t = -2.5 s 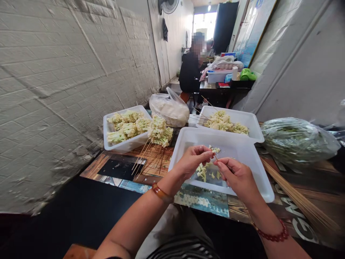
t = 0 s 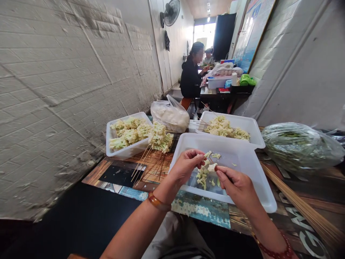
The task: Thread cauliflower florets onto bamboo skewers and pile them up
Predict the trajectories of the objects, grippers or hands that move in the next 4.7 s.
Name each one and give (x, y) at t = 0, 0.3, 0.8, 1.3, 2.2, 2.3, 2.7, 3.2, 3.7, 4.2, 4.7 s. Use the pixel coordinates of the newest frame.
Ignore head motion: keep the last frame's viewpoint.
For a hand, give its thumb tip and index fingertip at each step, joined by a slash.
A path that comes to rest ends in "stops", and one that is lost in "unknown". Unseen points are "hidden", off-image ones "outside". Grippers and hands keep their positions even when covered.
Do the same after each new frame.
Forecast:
bamboo skewer: (231, 186) (230, 187) (229, 188) (230, 188) (229, 187) (229, 188) (230, 188) (231, 187) (229, 188) (238, 200) (243, 200)
small white cauliflower floret: (212, 168) (217, 166) (217, 166) (217, 167) (217, 166) (217, 167) (218, 167) (219, 164) (214, 164) (227, 156) (230, 155)
slender cauliflower floret: (206, 158) (207, 158) (206, 158) (206, 158) (207, 157) (207, 157) (208, 160) (212, 162) (211, 162) (218, 155) (227, 152)
left hand: (207, 156)/(205, 158) (207, 157)/(206, 158) (207, 157)/(205, 158) (208, 160)/(205, 160) (209, 159)/(207, 162) (210, 160)/(207, 163) (211, 162)/(207, 165) (213, 160)/(216, 165) (212, 161)/(210, 168) (208, 156)/(210, 156) (203, 167)/(205, 169)
right hand: (217, 172)/(211, 170) (217, 172)/(210, 175) (216, 172)/(210, 175) (216, 172)/(210, 175) (216, 172)/(211, 177) (216, 172)/(212, 178) (217, 172)/(213, 179) (217, 169)/(211, 174) (213, 172)/(211, 178) (226, 164)/(220, 167) (230, 164)/(226, 164)

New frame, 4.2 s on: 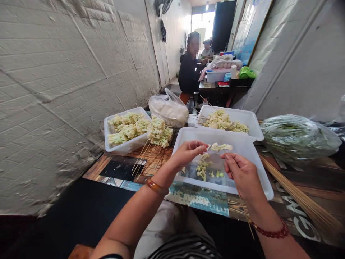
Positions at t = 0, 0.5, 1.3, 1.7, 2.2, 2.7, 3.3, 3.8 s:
bamboo skewer: (237, 189) (242, 189) (244, 188) (243, 188) (233, 184) (229, 182) (231, 176) (230, 176)
small white cauliflower floret: (226, 147) (229, 147) (233, 147) (232, 145) (219, 152) (214, 160) (210, 161) (210, 162)
slender cauliflower floret: (218, 147) (227, 143) (227, 145) (225, 147) (215, 155) stops
pale green-stemmed cauliflower floret: hidden hidden (204, 146) (211, 149) (208, 148) (206, 148) stops
left hand: (208, 148)/(210, 149) (202, 160)/(205, 161) (200, 152)/(204, 152) (212, 151)/(212, 148) (209, 148)/(210, 147) (208, 148)/(207, 147) stops
right hand: (225, 156)/(220, 158) (230, 155)/(225, 156) (232, 155)/(225, 156) (231, 156)/(223, 159) (221, 163)/(214, 164) (216, 165)/(209, 166) stops

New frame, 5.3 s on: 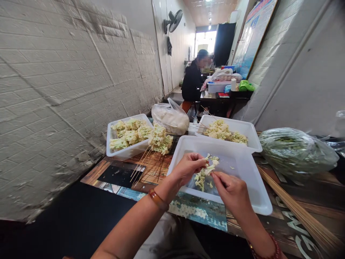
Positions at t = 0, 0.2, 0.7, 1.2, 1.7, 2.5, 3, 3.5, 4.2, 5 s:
bamboo skewer: (227, 194) (228, 194) (228, 195) (231, 197) (229, 202) (243, 200) (244, 201) (245, 200) (238, 198) (232, 194)
small white cauliflower floret: (210, 170) (210, 170) (209, 169) (218, 168) (217, 168) (232, 160) (231, 159) (232, 158) (224, 163) (219, 170)
slender cauliflower floret: (213, 165) (213, 165) (212, 164) (215, 165) (215, 164) (229, 157) (228, 156) (230, 155) (222, 160) (216, 167)
pale green-stemmed cauliflower floret: (207, 163) (207, 164) (209, 163) (212, 162) (212, 161) (228, 154) (227, 153) (229, 152) (220, 157) (215, 164)
cream cauliflower floret: hidden hidden hidden hidden hidden hidden (212, 157) (211, 155) (206, 156) (204, 157)
left hand: (211, 161)/(204, 165) (211, 162)/(205, 166) (210, 161)/(207, 167) (210, 161)/(214, 162) (213, 165)/(210, 169) (204, 168)/(205, 169) (208, 166)/(211, 167) (212, 152)/(213, 150) (211, 156)/(209, 157) (209, 155)/(208, 158)
right hand: (214, 175)/(210, 179) (214, 175)/(210, 180) (214, 174)/(210, 179) (217, 173)/(211, 180) (215, 174)/(211, 181) (229, 166)/(223, 169) (230, 166)/(223, 169) (231, 166)/(223, 168) (224, 169)/(217, 173) (217, 179)/(211, 178)

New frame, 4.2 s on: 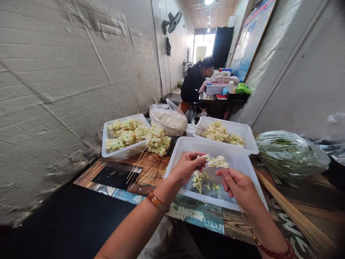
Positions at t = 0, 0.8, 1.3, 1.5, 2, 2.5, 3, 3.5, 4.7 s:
bamboo skewer: (236, 200) (230, 197) (230, 196) (230, 196) (231, 196) (231, 196) (231, 197) (229, 195) (232, 191)
small white cauliflower floret: (223, 165) (217, 172) (217, 171) (217, 171) (218, 170) (218, 171) (218, 171) (216, 170) (222, 165)
slender cauliflower floret: (220, 162) (214, 169) (214, 168) (214, 168) (215, 167) (215, 168) (215, 168) (214, 166) (219, 160)
pale green-stemmed cauliflower floret: (219, 159) (213, 166) (213, 165) (213, 165) (214, 165) (214, 165) (214, 165) (212, 163) (217, 156)
left hand: (209, 158)/(208, 158) (208, 157)/(206, 160) (209, 159)/(207, 161) (208, 158)/(207, 161) (210, 160)/(209, 163) (211, 162)/(209, 166) (213, 165)/(210, 168) (215, 168)/(208, 167) (221, 162)/(214, 158)
right hand: (222, 171)/(216, 175) (215, 181)/(209, 180) (216, 180)/(210, 179) (216, 180)/(209, 179) (217, 179)/(210, 178) (216, 178)/(211, 180) (216, 178)/(211, 181) (214, 178)/(210, 179) (218, 171)/(219, 185)

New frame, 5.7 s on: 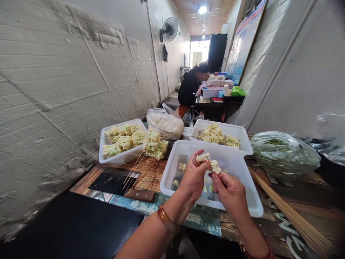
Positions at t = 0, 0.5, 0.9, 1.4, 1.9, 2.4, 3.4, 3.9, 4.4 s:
bamboo skewer: (226, 194) (226, 193) (226, 194) (227, 195) (225, 200) (229, 206) (235, 197) (231, 204) (228, 203)
cream cauliflower floret: (204, 158) (206, 158) (208, 161) (209, 163) (209, 164) (211, 159) (213, 161) (216, 161) (213, 162)
broad cauliflower floret: hidden hidden hidden hidden hidden hidden (188, 163) (199, 158) (194, 157)
left hand: (213, 162)/(203, 151) (207, 155)/(206, 159) (208, 158)/(207, 163) (210, 160)/(207, 166) (212, 161)/(210, 168) (200, 157)/(203, 158) (186, 169)/(188, 172) (199, 160)/(200, 152) (195, 160)/(196, 152)
right hand: (212, 175)/(215, 189) (212, 175)/(216, 190) (212, 175)/(216, 191) (212, 175)/(213, 187) (211, 176)/(212, 188) (214, 176)/(212, 174) (219, 177)/(214, 175) (219, 177)/(213, 179) (215, 180)/(212, 183)

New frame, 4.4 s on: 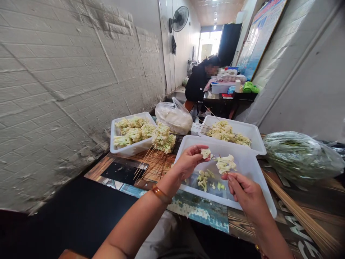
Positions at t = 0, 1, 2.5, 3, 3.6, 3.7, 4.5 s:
bamboo skewer: (240, 201) (234, 199) stops
small white cauliflower floret: (226, 169) (218, 172) (218, 172) (219, 172) stops
slender cauliflower floret: (226, 166) (217, 169) (218, 169) (219, 169) (218, 170) stops
pale green-stemmed cauliflower floret: (226, 163) (217, 166) (217, 165) (218, 166) (218, 166) stops
cream cauliflower floret: (225, 159) (216, 162) (217, 161) (218, 162) (217, 162) stops
broad cauliflower floret: (206, 153) (206, 154) (205, 155) (207, 156) (206, 158) (207, 159) (207, 163)
left hand: (207, 157)/(208, 148) (210, 154)/(207, 149) (208, 154)/(206, 152) (211, 156)/(208, 153) (209, 156)/(210, 154) (209, 157)/(210, 156) (209, 162)/(207, 162)
right hand: (227, 177)/(222, 180) (219, 178)/(215, 184) (220, 178)/(215, 184) (220, 178)/(215, 183) (221, 179)/(216, 186) (221, 179)/(216, 186) (221, 181)/(217, 189)

